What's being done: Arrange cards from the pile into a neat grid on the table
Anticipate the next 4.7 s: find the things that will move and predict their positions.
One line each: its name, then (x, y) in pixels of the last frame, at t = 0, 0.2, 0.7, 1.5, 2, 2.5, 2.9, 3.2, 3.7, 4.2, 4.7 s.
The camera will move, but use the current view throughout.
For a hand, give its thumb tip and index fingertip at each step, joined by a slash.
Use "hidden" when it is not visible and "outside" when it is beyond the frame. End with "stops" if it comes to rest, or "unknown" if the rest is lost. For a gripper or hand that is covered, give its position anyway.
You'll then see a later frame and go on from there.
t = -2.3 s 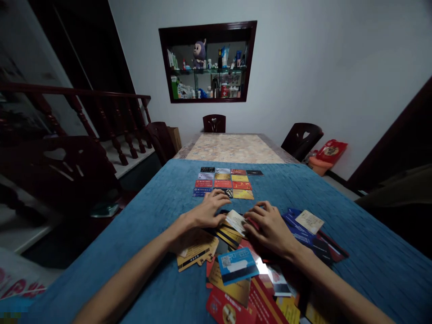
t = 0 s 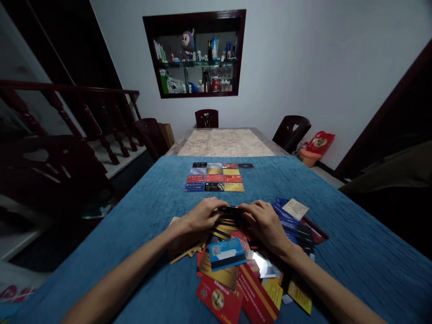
black card with pale back: (232, 211) (231, 213) (229, 209) (223, 197) (216, 188) (212, 184) (212, 186) stops
left hand: (220, 214)/(230, 210) (219, 213)/(227, 210) (218, 208)/(224, 205) (211, 203)/(218, 189) (205, 195)/(211, 182) (205, 190)/(209, 182) (206, 192)/(209, 186) (206, 192)/(209, 186) (206, 191)/(209, 187) (206, 193)/(210, 187) (213, 214)/(220, 208)
right hand: (244, 213)/(238, 210) (242, 215)/(236, 208) (241, 214)/(235, 200) (235, 202)/(228, 188) (226, 195)/(220, 181) (222, 190)/(219, 181) (222, 192)/(219, 186) (222, 192)/(219, 186) (222, 192)/(220, 186) (223, 192)/(220, 185) (231, 204)/(228, 199)

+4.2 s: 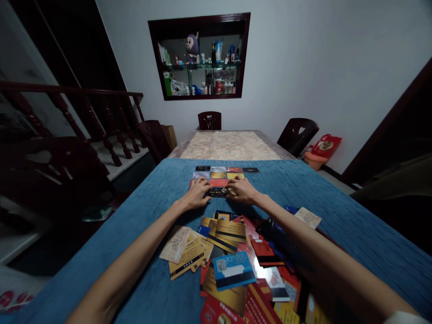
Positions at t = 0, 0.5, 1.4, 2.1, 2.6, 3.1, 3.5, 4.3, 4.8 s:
gold card with black stripe: (230, 231) (230, 231) (231, 232) (230, 222) (228, 219) (227, 220) (225, 217) (227, 215) (228, 206)
left hand: (210, 198)/(214, 192) (218, 223)/(225, 216) (223, 240)/(229, 233) (219, 226)/(229, 222) (214, 221)/(226, 217) (212, 220)/(225, 213) (209, 216)/(221, 209) (213, 215)/(221, 204) (215, 214)/(224, 197)
right hand: (228, 197)/(225, 191) (237, 212)/(233, 206) (239, 244)/(238, 238) (246, 225)/(239, 222) (246, 221)/(236, 215) (244, 223)/(235, 215) (240, 225)/(233, 211) (241, 219)/(234, 205) (240, 213)/(232, 198)

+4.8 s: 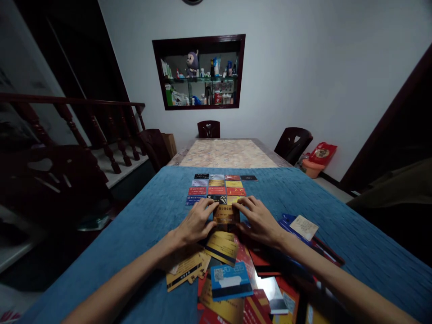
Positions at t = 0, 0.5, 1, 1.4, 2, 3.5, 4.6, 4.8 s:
gold card with black stripe: (226, 214) (220, 196) (217, 182) stops
left hand: (214, 222)/(222, 205) (210, 203)/(215, 191) (210, 186)/(213, 182) (209, 184)/(212, 181) (209, 185)/(213, 184) (215, 192)/(220, 191) (243, 240)/(248, 237) (243, 244)/(248, 242)
right hand: (239, 221)/(230, 206) (228, 202)/(225, 193) (224, 186)/(222, 183) (224, 185)/(222, 182) (225, 185)/(223, 184) (234, 192)/(231, 191) (259, 231)/(254, 230) (257, 238)/(252, 234)

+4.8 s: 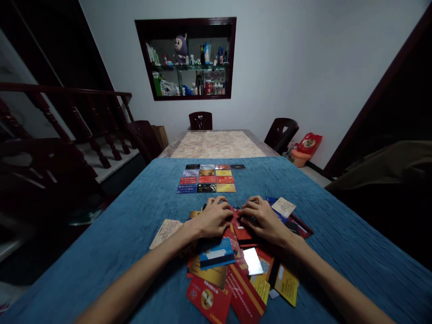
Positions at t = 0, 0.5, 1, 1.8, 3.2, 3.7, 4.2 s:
red card with gold lettering: (246, 233) (247, 236) (247, 234) (233, 227) (230, 215) (231, 212) (233, 210)
left hand: (228, 224)/(233, 223) (245, 253)/(245, 233) (241, 244)/(241, 233) (220, 225)/(223, 224) (216, 212)/(224, 214) (215, 209)/(222, 210) (220, 208)/(228, 205)
right hand: (241, 218)/(237, 216) (249, 219)/(243, 217) (247, 219)/(242, 219) (241, 227)/(235, 225) (243, 214)/(235, 208) (240, 217)/(234, 203) (243, 215)/(239, 201)

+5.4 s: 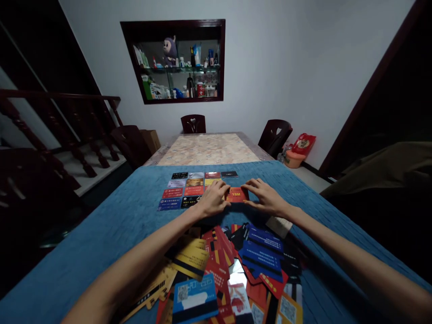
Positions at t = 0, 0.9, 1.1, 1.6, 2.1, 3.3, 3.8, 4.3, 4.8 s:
red card with gold lettering: (237, 194) (233, 181) stops
beige printed card: (279, 225) (279, 225) (279, 225) (279, 225) (279, 225) (279, 225) (283, 225) (285, 221) (288, 221)
left hand: (229, 203)/(231, 193) (228, 186)/(227, 182) (228, 185)/(227, 182) (229, 184)/(229, 183) (229, 183)/(231, 185) (246, 211)/(250, 211) (289, 234)/(276, 225) (288, 234)/(279, 223) (279, 221)/(276, 226)
right hand: (244, 201)/(238, 188) (238, 185)/(236, 180) (238, 185)/(236, 180) (238, 184)/(236, 179) (238, 184)/(236, 182) (269, 205)/(261, 202) (290, 225)/(272, 213) (288, 224)/(274, 215) (289, 219)/(280, 216)

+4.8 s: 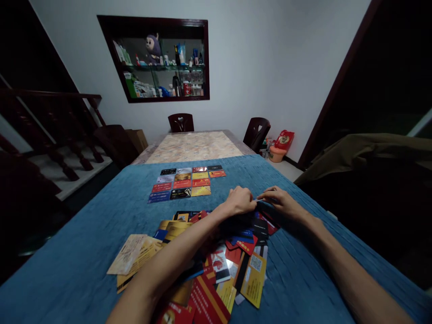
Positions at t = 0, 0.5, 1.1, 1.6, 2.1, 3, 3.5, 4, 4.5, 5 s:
beige printed card: (261, 202) (254, 199) (248, 197) (243, 196) (235, 202) (193, 208) (160, 211) stops
left hand: (254, 202)/(251, 207) (244, 199)/(250, 200) (237, 199)/(245, 197) (230, 199)/(239, 194) (222, 200)/(228, 193) (180, 218)/(187, 201) (150, 219)/(157, 204) (148, 219)/(153, 206) (148, 218)/(153, 207) (149, 216)/(153, 211)
right hand: (262, 200)/(256, 199) (262, 198)/(252, 191) (257, 200)/(251, 191) (251, 200)/(247, 191) (244, 204)/(240, 195) (201, 216)/(198, 202) (169, 218)/(167, 205) (163, 216)/(164, 206) (163, 217)/(165, 213) (163, 215)/(165, 212)

